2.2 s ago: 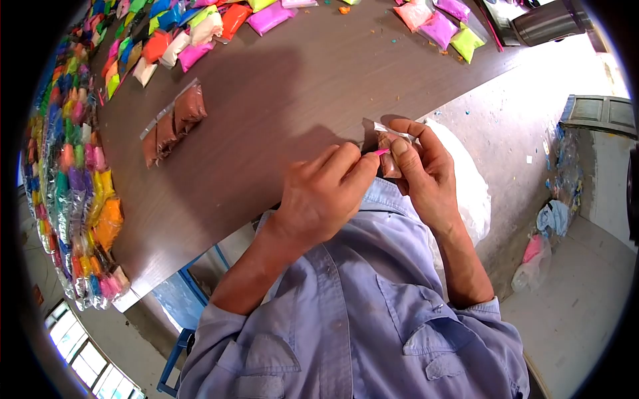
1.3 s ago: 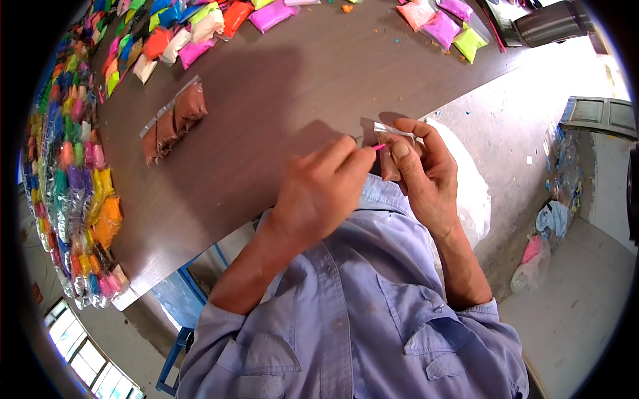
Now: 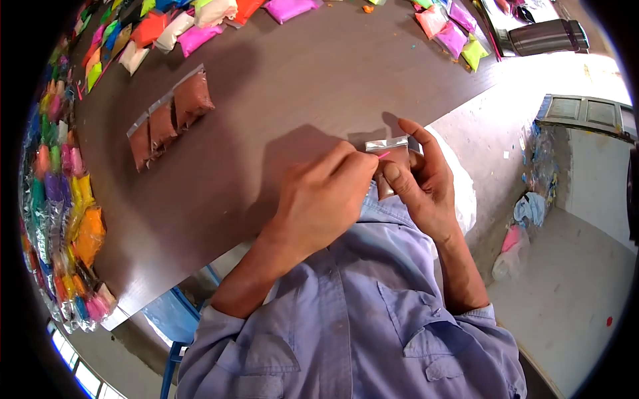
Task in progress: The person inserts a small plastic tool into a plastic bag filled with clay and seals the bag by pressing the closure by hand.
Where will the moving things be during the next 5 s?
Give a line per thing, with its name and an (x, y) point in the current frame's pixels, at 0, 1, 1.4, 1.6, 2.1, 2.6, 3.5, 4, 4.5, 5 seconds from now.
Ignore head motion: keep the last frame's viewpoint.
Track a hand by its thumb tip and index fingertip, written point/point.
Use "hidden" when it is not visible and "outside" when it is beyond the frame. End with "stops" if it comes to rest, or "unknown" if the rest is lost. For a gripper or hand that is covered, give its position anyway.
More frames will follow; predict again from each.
small clear bag of brown clay: (391, 163) (393, 140) (400, 139) (393, 140) (401, 145) stops
small pink plastic tool: (381, 157) (373, 136) (387, 144) (412, 151) (404, 140) (409, 153) (401, 145) (406, 156) stops
left hand: (364, 169)/(366, 164) (362, 142)/(363, 139) (379, 151)/(378, 147) (398, 156)/(406, 152) (392, 157)/(403, 146) (393, 166)/(407, 159) (388, 156)/(392, 151) (394, 166)/(399, 164) (391, 161)/(394, 158) (392, 167)/(397, 165)
right hand: (389, 165)/(398, 123) (406, 147)/(402, 147) (402, 150)/(396, 143) (397, 155)/(398, 137) (398, 154)/(405, 138) (399, 153)/(406, 138) (398, 156)/(406, 141) (399, 157)/(409, 141) (400, 156)/(407, 138) (399, 154)/(405, 136)

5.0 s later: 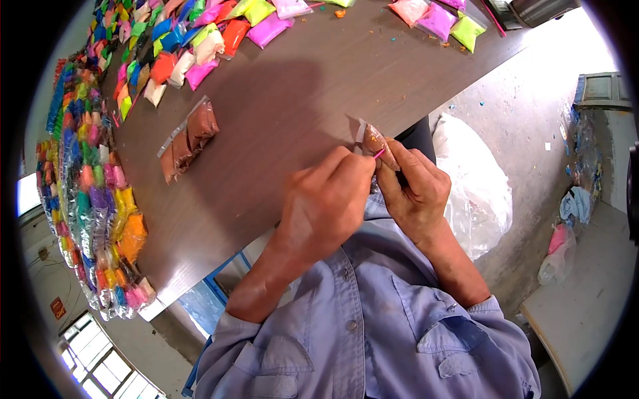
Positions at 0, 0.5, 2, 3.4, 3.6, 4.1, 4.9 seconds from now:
small pink plastic tool: (377, 155) (363, 136) (385, 158) (366, 135) (358, 130) (363, 154) (357, 148)
left hand: (366, 170)/(369, 167) (351, 155)/(355, 151) (364, 167)/(370, 164) (355, 153)/(359, 147) (345, 142)/(348, 136) (351, 162)/(352, 159) (346, 163)/(353, 155)
right hand: (382, 155)/(383, 136) (375, 155)/(378, 137) (376, 159)/(378, 141) (377, 164)/(373, 140) (377, 164)/(372, 142) (375, 164)/(373, 170) (370, 153)/(368, 168)

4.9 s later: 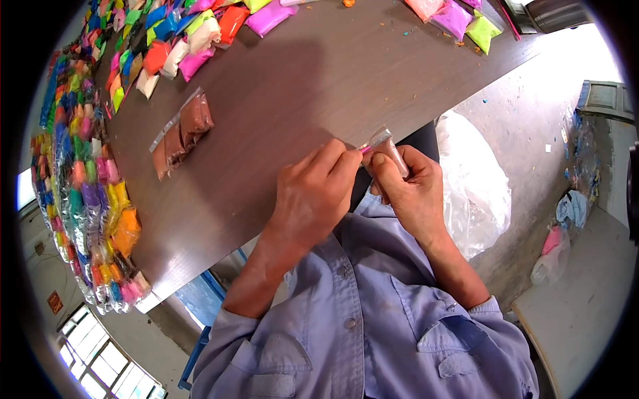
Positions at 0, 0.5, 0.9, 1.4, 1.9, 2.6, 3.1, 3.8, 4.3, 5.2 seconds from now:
small pink plastic tool: (362, 150) (362, 132) (365, 146) (378, 145) (378, 145) hidden hidden (369, 147) (362, 155) (377, 139)
left hand: (350, 164)/(357, 157) (346, 148)/(356, 140) (349, 158)/(356, 153) (361, 159)/(365, 157) (361, 158)/(365, 157) (367, 143)/(369, 141) (371, 149)/(373, 144) (350, 161)/(358, 152) (336, 167)/(349, 160) (349, 153)/(365, 147)
right hand: (375, 155)/(372, 170) (377, 155)/(375, 171) (376, 152)/(372, 169) (376, 153)/(378, 176) (377, 156)/(377, 172) (377, 155)/(376, 172) (378, 155)/(374, 169) (381, 155)/(381, 177) (381, 154)/(392, 180) (382, 154)/(400, 180)

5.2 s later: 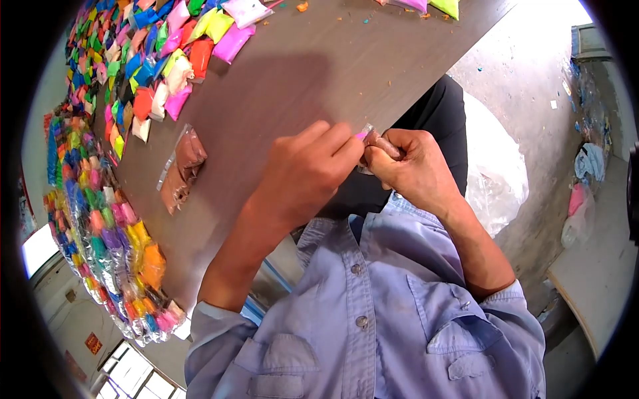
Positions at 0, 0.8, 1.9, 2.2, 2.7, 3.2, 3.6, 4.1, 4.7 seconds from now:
small clear bag of brown clay: (379, 145) (374, 145) (373, 145) (373, 144) (379, 143) (379, 145) (383, 145) (539, 118) (404, 128)
small pink plastic tool: (359, 137) (339, 153) (339, 155) (339, 153) (354, 143) (354, 147) (365, 126) (325, 109) (333, 127)
left hand: (335, 156)/(348, 147) (315, 168)/(328, 158) (317, 174)/(333, 161) (321, 173)/(334, 158) (339, 162)/(347, 150) (332, 167)/(346, 154) (347, 141)/(355, 135) (318, 123)/(314, 119) (326, 136)/(323, 134)
right hand: (369, 150)/(394, 172) (371, 150)/(373, 169) (369, 150)/(380, 171) (369, 150)/(380, 171) (369, 150)/(388, 171) (370, 151)/(394, 171) (370, 150)/(384, 171) (502, 146)/(507, 122) (402, 132)/(410, 103)

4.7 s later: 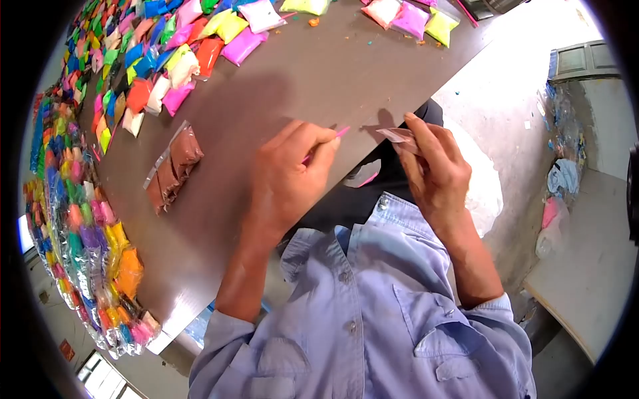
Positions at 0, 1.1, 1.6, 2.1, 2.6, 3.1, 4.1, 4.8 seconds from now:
small clear bag of brown clay: (400, 138) (386, 147) (386, 148) (389, 153) (384, 147) stops
small pink plastic tool: (338, 134) (358, 150) (369, 150) (377, 145) (359, 145) (356, 143) (359, 149) hidden
left hand: (330, 141)/(328, 139) (351, 155)/(350, 152) (358, 158)/(360, 151) (367, 152)/(369, 148) (344, 150)/(345, 148) (344, 148)/(345, 145) (349, 151)/(346, 151) (348, 154)/(343, 154)
right hand: (398, 142)/(408, 117) (388, 163)/(394, 137) (388, 162)/(390, 138) (389, 163)/(395, 141) (388, 162)/(395, 137) (384, 160)/(386, 134) stops

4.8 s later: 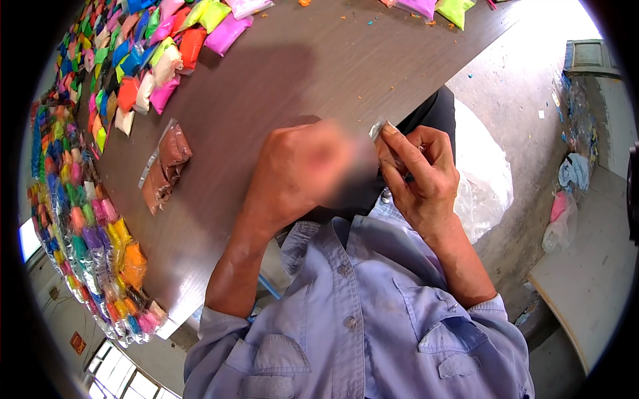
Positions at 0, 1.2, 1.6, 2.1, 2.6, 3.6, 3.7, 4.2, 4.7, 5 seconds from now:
right hand: (385, 154)/(387, 130) (386, 163)/(372, 137) (391, 158)/(375, 138) (394, 159)/(376, 137) (386, 161)/(372, 138) (384, 159)/(375, 140) (383, 160)/(373, 141) (381, 161)/(374, 143) stops

